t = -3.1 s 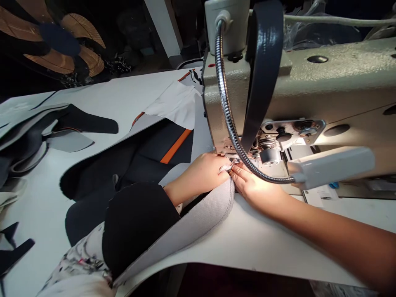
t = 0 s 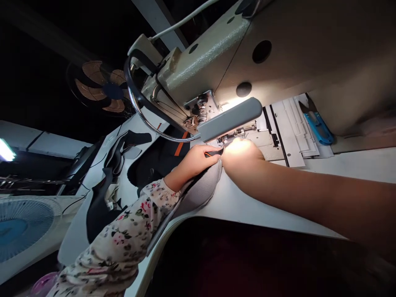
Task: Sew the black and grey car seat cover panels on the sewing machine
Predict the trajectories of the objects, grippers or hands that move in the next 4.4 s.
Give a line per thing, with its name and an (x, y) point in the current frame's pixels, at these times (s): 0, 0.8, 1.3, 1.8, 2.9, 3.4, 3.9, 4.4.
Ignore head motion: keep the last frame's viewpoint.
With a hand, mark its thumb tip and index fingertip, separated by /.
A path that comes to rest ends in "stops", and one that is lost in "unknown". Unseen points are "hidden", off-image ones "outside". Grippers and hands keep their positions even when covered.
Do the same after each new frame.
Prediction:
left hand: (220, 158)/(223, 153) (218, 160)/(224, 150) (220, 152)/(226, 150) (220, 151)/(221, 156) (218, 162)/(222, 162) (217, 154)/(222, 152) unknown

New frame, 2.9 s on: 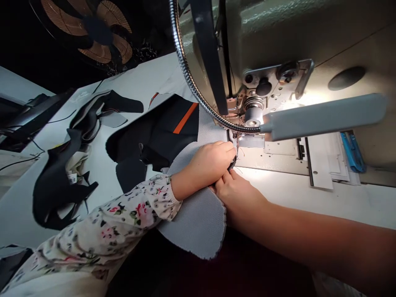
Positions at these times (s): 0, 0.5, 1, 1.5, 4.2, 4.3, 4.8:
black and grey car seat cover with orange stripe: (170, 142) (171, 137) (172, 136) (168, 139) (166, 141) (163, 146) (163, 146)
left hand: (226, 159)/(229, 159) (227, 150)/(231, 149) unknown
right hand: (216, 199)/(213, 188) (219, 183)/(213, 177) (225, 176)/(222, 176) (224, 186)/(221, 181) (215, 203)/(212, 198) (217, 211)/(214, 200) (217, 210)/(212, 199)

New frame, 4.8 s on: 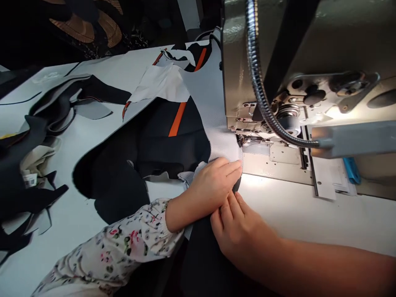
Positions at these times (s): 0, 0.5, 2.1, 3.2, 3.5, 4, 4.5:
black and grey car seat cover with orange stripe: (162, 147) (164, 136) (165, 124) (166, 126) (168, 121) (167, 120) (167, 114)
left hand: (232, 175)/(235, 179) (231, 158)/(231, 165) (230, 152)/(227, 159) (230, 157)/(232, 160) (234, 149)/(235, 152) (232, 153)/(235, 161) (231, 139)/(236, 145)
right hand: (222, 220)/(216, 207) (224, 195)/(219, 188) (209, 178)/(203, 167) (220, 188)/(216, 180) (227, 184)/(219, 173) (226, 189)/(218, 175) (231, 174)/(221, 158)

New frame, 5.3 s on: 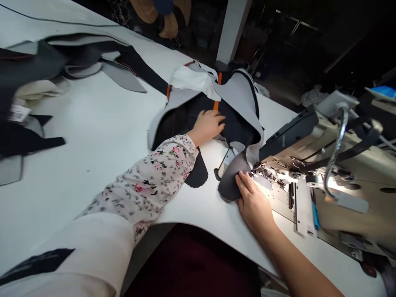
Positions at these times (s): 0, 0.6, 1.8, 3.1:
black and grey car seat cover with orange stripe: (210, 111) (138, 165) (161, 168) (179, 155)
white gooseneck sewing lamp: (348, 201) (348, 201) (259, 198) hidden
left hand: (223, 127)/(225, 122) (108, 164)/(124, 145) (248, 244)/(251, 221) (192, 212)/(181, 217)
right hand: (243, 194)/(235, 178) outside (243, 223)/(244, 193) (219, 169)/(209, 169)

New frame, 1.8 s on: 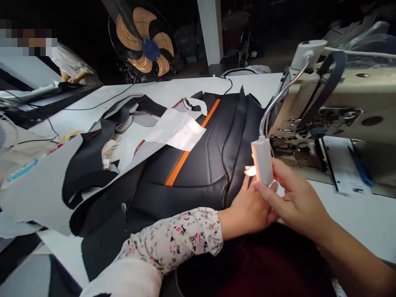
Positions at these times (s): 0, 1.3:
black and grey car seat cover with orange stripe: (189, 169) (198, 156)
left hand: (282, 212)/(281, 193) (221, 195)/(214, 200)
right hand: (257, 186)/(251, 164) (234, 156)/(226, 159)

